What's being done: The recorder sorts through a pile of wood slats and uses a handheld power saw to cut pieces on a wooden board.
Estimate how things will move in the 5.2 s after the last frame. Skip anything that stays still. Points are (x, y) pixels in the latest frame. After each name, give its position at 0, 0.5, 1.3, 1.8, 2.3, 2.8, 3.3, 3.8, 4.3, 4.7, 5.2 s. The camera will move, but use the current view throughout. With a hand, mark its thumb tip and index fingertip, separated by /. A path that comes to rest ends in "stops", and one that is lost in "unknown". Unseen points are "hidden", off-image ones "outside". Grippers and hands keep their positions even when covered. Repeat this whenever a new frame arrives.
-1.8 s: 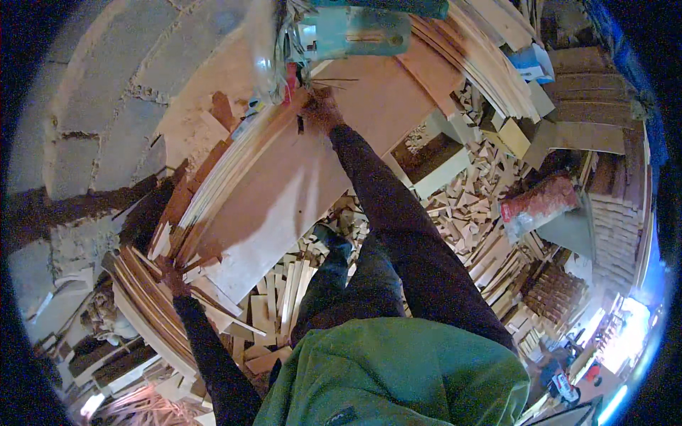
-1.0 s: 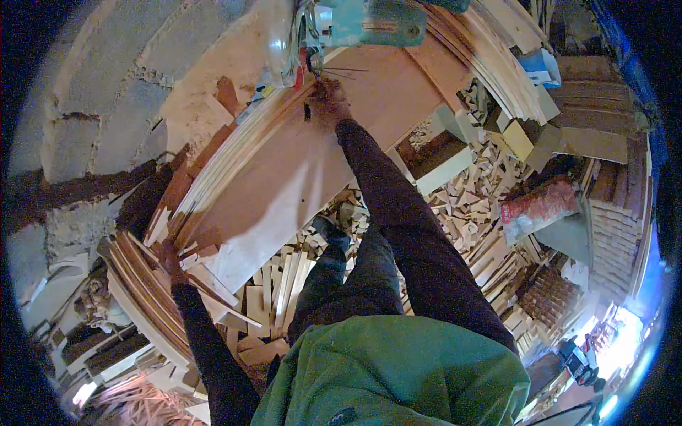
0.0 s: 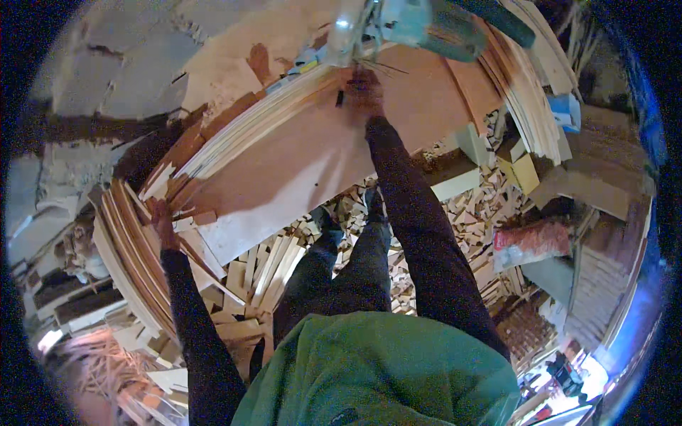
teal power saw: (416, 26) (416, 26) (416, 26) (416, 26) (416, 26) (416, 26) (416, 26) (416, 26) (402, 26) (398, 37) (409, 32)
bundle of wood slats: (250, 128) (252, 129) (251, 129) (269, 113) (271, 103) (270, 106) (268, 110) (261, 118) (253, 122) (250, 123) (255, 118)
left hand: (159, 203)/(159, 196) (160, 206)/(153, 197) (159, 205)/(154, 197) (245, 148)/(215, 126) (281, 118)/(271, 87) (283, 120)/(275, 84) (285, 113)/(278, 79) (288, 115)/(280, 82) (284, 115)/(271, 80) stops
right hand: (343, 82)/(345, 76) (349, 79)/(351, 73) (342, 83)/(347, 72) (350, 74)/(348, 68) (338, 81)/(345, 64) (339, 86)/(347, 62) (452, 97)/(470, 86) unknown

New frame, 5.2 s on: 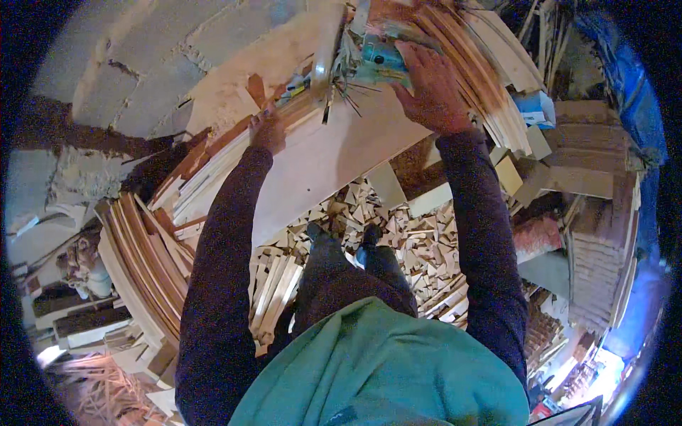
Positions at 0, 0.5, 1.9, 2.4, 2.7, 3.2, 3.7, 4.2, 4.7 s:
teal power saw: (375, 55) (375, 48) (369, 47) (370, 46) (370, 50) (370, 64) (371, 71) (373, 47) (375, 43)
bundle of wood slats: (254, 138) (252, 137) (250, 140) (250, 139) (249, 141) (248, 143) (248, 140) (249, 142) (243, 151)
left hand: (282, 134)/(270, 104) (282, 132)/(270, 103) (287, 130)/(273, 104) (289, 128)/(274, 100) (289, 131)/(273, 102) (292, 129)/(276, 100) (297, 125)/(277, 101) (288, 131)/(273, 107) (211, 201)/(182, 191)
right hand: (397, 81)/(401, 43) (398, 61)/(400, 27) (386, 33)/(385, 13) (388, 35)/(385, 14) (385, 39)/(385, 10) (367, 86)/(386, 65) (364, 101)/(379, 75) (414, 39)/(394, 10) (420, 34)/(403, 11)

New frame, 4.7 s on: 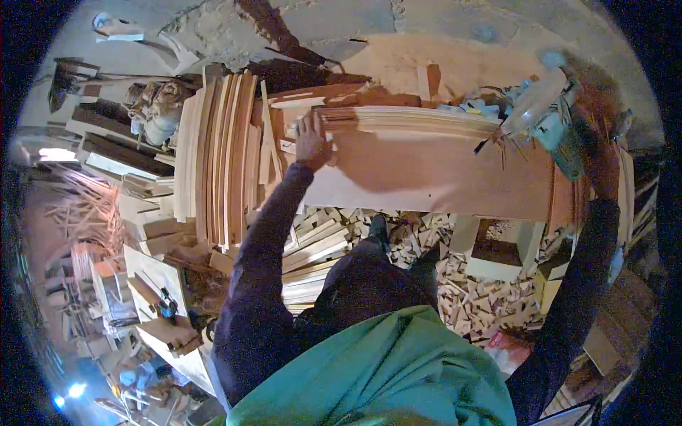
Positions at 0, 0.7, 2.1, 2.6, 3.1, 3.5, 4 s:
bundle of wood slats: (394, 120) (403, 134) (441, 185) (484, 185) (563, 228) (605, 220) (605, 190)
left hand: (335, 138)/(317, 111) (306, 164)/(313, 143) (362, 242)/(364, 229) (408, 244)/(412, 228) (477, 277)/(485, 255) (452, 267)/(461, 246) (394, 281)/(388, 264)
right hand: (589, 149)/(590, 123) (585, 149)/(590, 123) (494, 269)/(497, 264) (456, 272)/(458, 262) (518, 249)/(519, 246) (586, 241)/(593, 234) (594, 220)/(606, 216)

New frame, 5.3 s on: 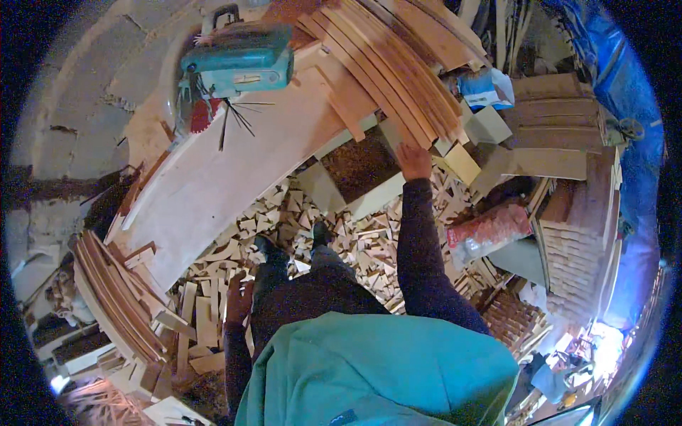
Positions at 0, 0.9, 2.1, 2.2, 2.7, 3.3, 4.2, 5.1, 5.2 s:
long pale wood slat: hidden hidden hidden hidden (161, 235) (165, 224) (147, 248) stops
long pale wood slat: hidden hidden hidden hidden (170, 229) (174, 218) (178, 209) (181, 197) (181, 193)
left hand: (250, 283)/(244, 274) (167, 312)/(159, 312) (147, 336)/(142, 337) (149, 332)/(144, 332) (204, 302)/(203, 300) (211, 274)/(215, 274) (190, 281)/(196, 280) stops
right hand: (402, 149)/(403, 150) (275, 199)/(272, 192) (239, 220)/(238, 214) (242, 216)/(241, 211) (227, 227)/(228, 223) (194, 261)/(196, 254) (203, 231)/(202, 241) (219, 230)/(221, 240) (221, 226)/(222, 237)

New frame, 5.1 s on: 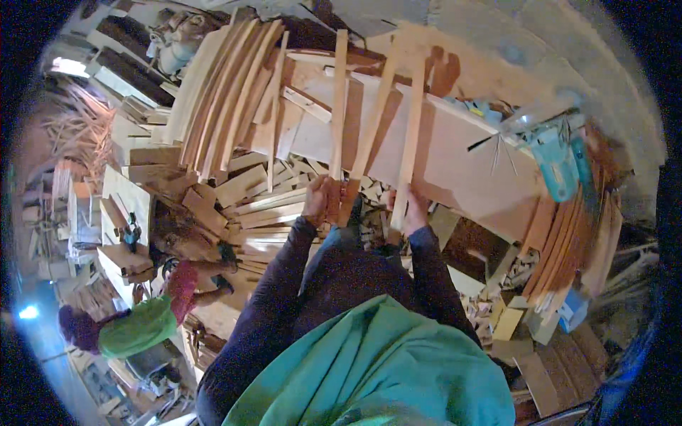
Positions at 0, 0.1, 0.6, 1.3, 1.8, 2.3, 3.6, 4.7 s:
long pale wood slat: (339, 117) (339, 114) (345, 110) (341, 124) (370, 111) (374, 121) (374, 121) (372, 131)
long pale wood slat: (373, 122) (373, 122) (373, 122) (373, 122) (376, 116) (400, 141) (407, 119) (416, 147)
long pale wood slat: (412, 130) (414, 128) (414, 126) (413, 140) (418, 134) (417, 144) (423, 126) (416, 153)
left hand: (331, 179)/(337, 180) (328, 178)/(335, 179) (326, 183)/(325, 177) (297, 195)/(297, 188) (351, 188)/(349, 184) (375, 194)/(374, 197) (397, 176)/(386, 160) (351, 201)/(335, 190)
right hand: (405, 186)/(393, 191) (408, 185)/(396, 190) (410, 184)/(396, 188) (407, 183)/(398, 188) (403, 184)/(394, 185) (402, 184)/(394, 181) (405, 184)/(393, 174) (399, 184)/(392, 186)

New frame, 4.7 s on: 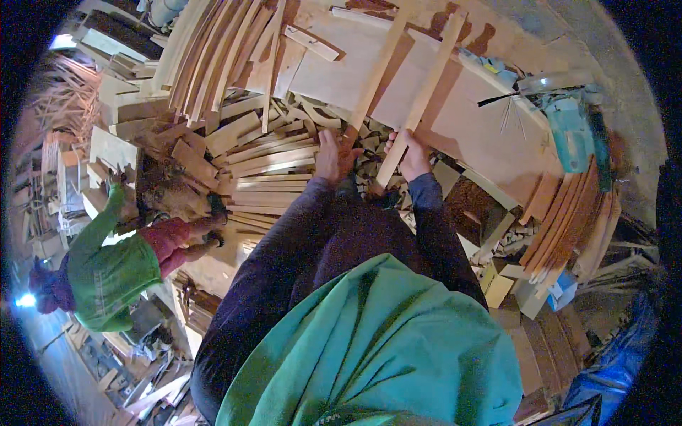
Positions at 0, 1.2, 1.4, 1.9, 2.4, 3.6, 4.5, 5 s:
long pale wood slat: (378, 75) (368, 80) (368, 81) (366, 84) (367, 84) (369, 57) (384, 59) (407, 66)
long pale wood slat: (424, 96) (424, 99) (425, 96) (424, 98) (424, 98) (434, 85) (403, 78) (408, 70)
long pale wood slat: (426, 99) (425, 102) (426, 99) (425, 101) (425, 101) (436, 84) (408, 79) (411, 72)
left hand: (352, 145)/(335, 133) (348, 150)/(351, 150) (351, 156)/(355, 153) (352, 146)/(354, 149) (350, 148)/(348, 146) (348, 122)/(356, 135) (345, 140)/(347, 145) (368, 145)/(360, 137)
right hand: (405, 129)/(398, 131) (405, 130)/(398, 132) (405, 130)/(398, 132) (407, 128)/(401, 134) (409, 127)/(400, 131) (409, 132)/(398, 134) (385, 127)/(377, 129) (378, 123)/(371, 124)

